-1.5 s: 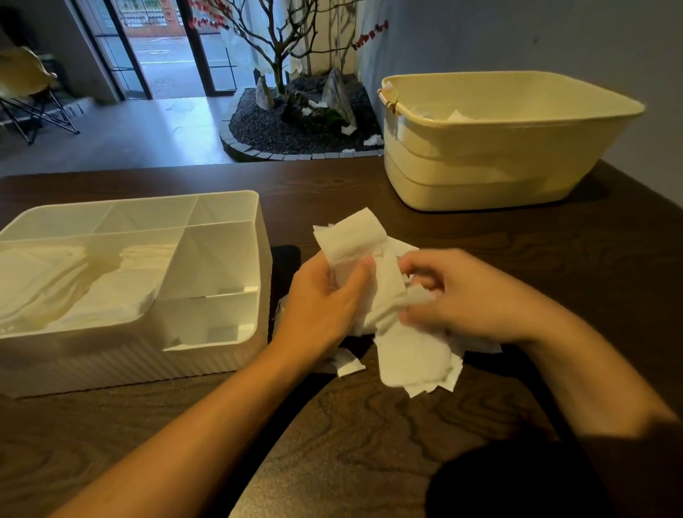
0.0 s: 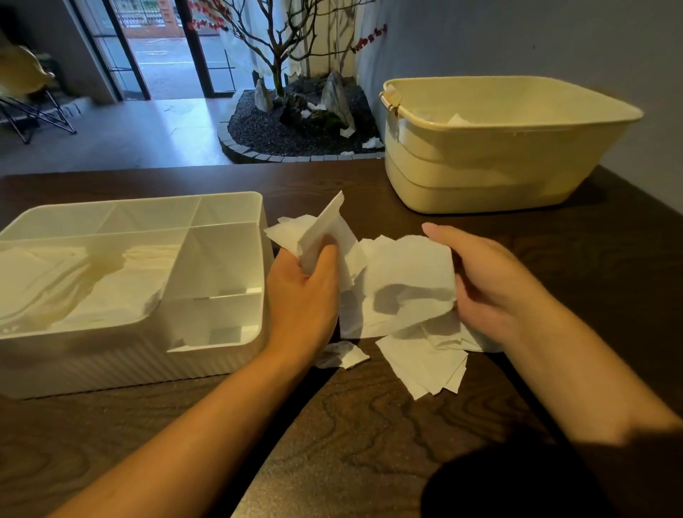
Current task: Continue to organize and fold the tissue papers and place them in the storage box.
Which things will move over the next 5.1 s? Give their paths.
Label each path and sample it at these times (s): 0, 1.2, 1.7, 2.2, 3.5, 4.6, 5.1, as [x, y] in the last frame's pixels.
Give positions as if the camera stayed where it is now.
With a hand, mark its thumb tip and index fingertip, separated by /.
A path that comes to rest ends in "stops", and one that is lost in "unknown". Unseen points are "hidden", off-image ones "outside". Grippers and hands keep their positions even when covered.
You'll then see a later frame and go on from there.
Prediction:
stack of white tissues: [322, 240] [323, 236] [360, 287] [360, 268] [346, 258] [380, 263] [376, 262]
white tissue sheet: [408, 280] [391, 296] [389, 289] hidden hidden hidden hidden
white tissue sheet: hidden [452, 311] [444, 308] [439, 306] [391, 275] hidden hidden
small bunch of white tissues: [425, 363] [425, 363] [425, 363] [425, 363] [425, 363] [425, 363] [502, 374]
left hand: [325, 240]/[333, 245] [335, 235]/[339, 237] [348, 230]/[392, 241] [353, 250]/[359, 248] [363, 256]/[384, 255] [380, 274]/[393, 255] [374, 272]/[386, 251]
right hand: [416, 231]/[405, 248] [398, 254]/[402, 264] [407, 228]/[402, 253] [415, 302]/[401, 278] [402, 252]/[442, 297] [449, 341]/[437, 302] [471, 355]/[462, 338]

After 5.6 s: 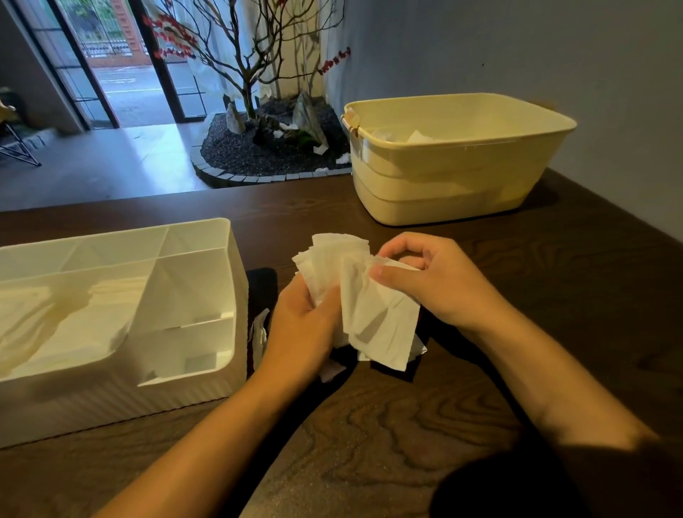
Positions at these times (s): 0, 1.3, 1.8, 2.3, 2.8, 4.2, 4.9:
stack of white tissues: [333, 272] [334, 275] [341, 285] [342, 282] [329, 267] [318, 285] [336, 307]
small bunch of white tissues: [382, 312] [374, 317] [419, 363] [389, 299] [381, 299] hidden hidden
white tissue sheet: hidden [405, 348] [405, 348] [405, 348] [405, 348] [398, 338] [394, 296]
left hand: [347, 277]/[354, 262] [356, 277]/[286, 216] [335, 271]/[338, 247] [330, 276]/[340, 275] [325, 275]/[350, 267] [285, 250]/[275, 237] [320, 270]/[303, 236]
right hand: [371, 270]/[373, 268] [362, 275]/[356, 281] [384, 349]/[363, 319] [378, 249]/[369, 245] [383, 258]/[367, 227] [369, 319]/[397, 318] [380, 262]/[381, 270]

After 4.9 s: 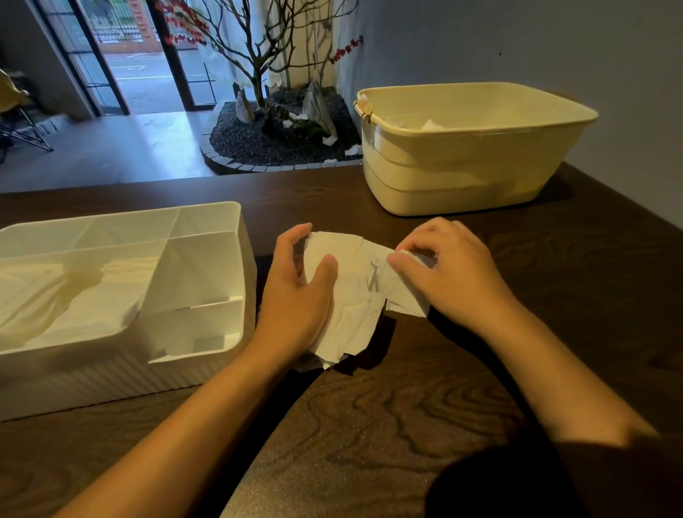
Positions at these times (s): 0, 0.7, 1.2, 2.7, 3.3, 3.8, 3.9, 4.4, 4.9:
stack of white tissues: [344, 294] [374, 319] [380, 308] [375, 261] [365, 276] [347, 270] [338, 268] [326, 268] [327, 274]
white tissue sheet: [403, 283] [404, 266] [389, 256] hidden hidden hidden hidden hidden hidden
white tissue sheet: hidden hidden hidden hidden hidden hidden hidden [370, 283] [390, 239]
left hand: [329, 256]/[313, 221] [390, 277]/[389, 278] [394, 272]/[396, 262] [391, 274]/[363, 233] [344, 242]/[355, 257] [325, 240]/[336, 236] [310, 238]/[322, 234] [311, 249]/[307, 238] [323, 258]/[281, 219]
right hand: [390, 250]/[391, 259] [415, 206]/[408, 222] [400, 208]/[394, 211] [399, 257]/[370, 229] [382, 249]/[384, 240] [385, 226]/[379, 237] [364, 261]/[364, 251] [366, 260]/[384, 289] [404, 227]/[393, 233]

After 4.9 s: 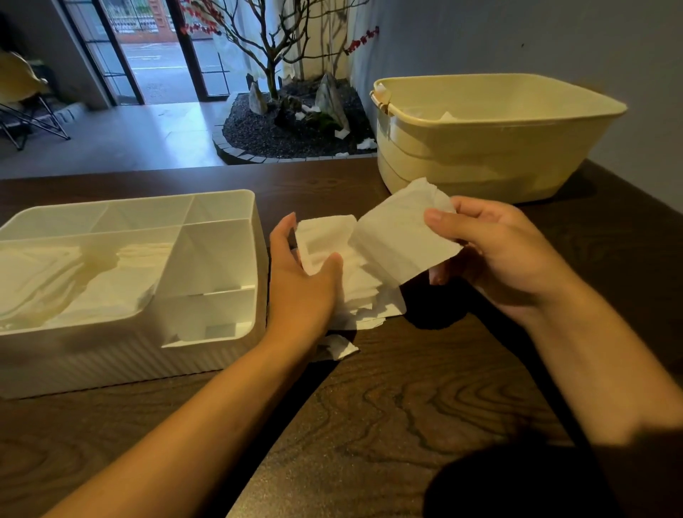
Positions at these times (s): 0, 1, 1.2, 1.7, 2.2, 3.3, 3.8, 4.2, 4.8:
stack of white tissues: [339, 267] [387, 283] [380, 272] [380, 266] [381, 269] [362, 251] [328, 244] stops
white tissue sheet: hidden hidden hidden hidden hidden hidden [396, 272] [396, 249] [407, 243]
left hand: [336, 250]/[294, 209] [382, 256]/[390, 240] [363, 257]/[352, 217] [386, 278]/[358, 194] [376, 268]/[365, 234] [365, 251]/[367, 237] [318, 242]/[322, 214] [322, 245]/[330, 220] [325, 241]/[331, 218]
right hand: [421, 220]/[409, 226] [388, 237]/[388, 247] [407, 210]/[414, 197] [400, 269]/[438, 189] [400, 294]/[386, 249] [410, 233]/[406, 216] [412, 237]/[413, 243] [415, 241]/[414, 242] [418, 220]/[413, 221]

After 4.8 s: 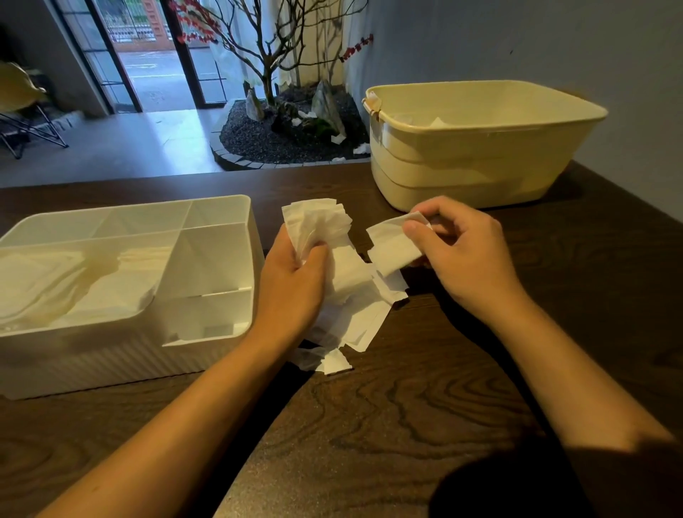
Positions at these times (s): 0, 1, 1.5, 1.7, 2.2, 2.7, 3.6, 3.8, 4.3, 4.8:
stack of white tissues: [326, 248] [368, 278] [317, 234] [314, 232] [319, 241] [329, 245] [371, 283] [338, 253] [316, 245] [319, 250]
white tissue sheet: [397, 244] [368, 252] hidden hidden hidden hidden hidden hidden hidden hidden
white tissue sheet: [363, 318] [370, 305] [373, 298] [390, 273] [406, 265] [398, 276] [371, 268] hidden hidden hidden
white tissue sheet: hidden hidden hidden [360, 319] [360, 319] [360, 319] [360, 319] [360, 319] [384, 291] [386, 312]
left hand: [319, 242]/[325, 220] [362, 263]/[374, 250] [306, 249]/[310, 203] [301, 245]/[304, 201] [307, 240]/[307, 202] [320, 240]/[319, 212] [378, 258]/[388, 249] [342, 248]/[346, 232] [316, 234]/[321, 220] [313, 238]/[324, 225]
right hand: [408, 221]/[403, 223] [393, 219]/[390, 227] [375, 278]/[385, 276] [401, 240]/[405, 249] [403, 222]/[403, 207] [409, 258]/[409, 249] [372, 236]/[385, 246] [396, 230]/[390, 233] [398, 236]/[394, 241] [375, 277]/[382, 273]

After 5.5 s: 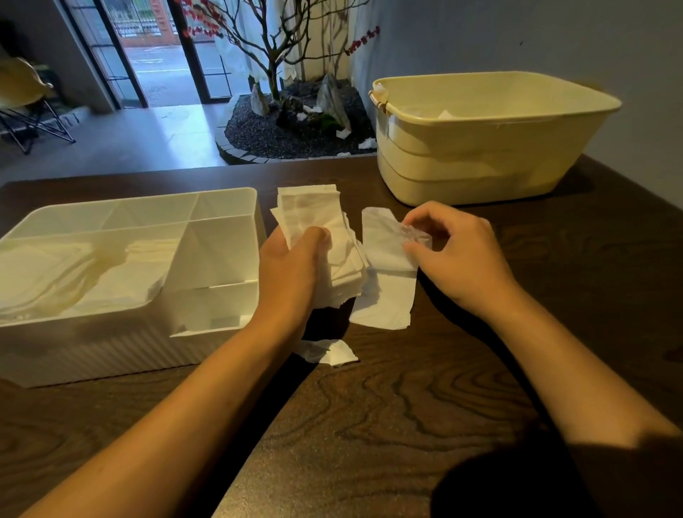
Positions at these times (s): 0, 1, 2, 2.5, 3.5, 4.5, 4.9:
stack of white tissues: [323, 246] [317, 230] [317, 233] [327, 236] [370, 274] [357, 266] [358, 265]
white tissue sheet: [386, 272] [361, 324] [373, 273] [396, 255] [418, 251] [405, 255] [408, 258]
left hand: [318, 232]/[329, 223] [312, 217]/[318, 209] [312, 220]/[318, 210] [328, 222]/[334, 208] [370, 259]/[381, 252] [349, 247]/[366, 230] [351, 247]/[363, 230]
right hand: [406, 243]/[398, 229] [357, 301]/[359, 295] [394, 248]/[378, 246] [415, 219]/[401, 214] [414, 212]/[398, 219] [409, 228]/[395, 227] [404, 234]/[388, 228]

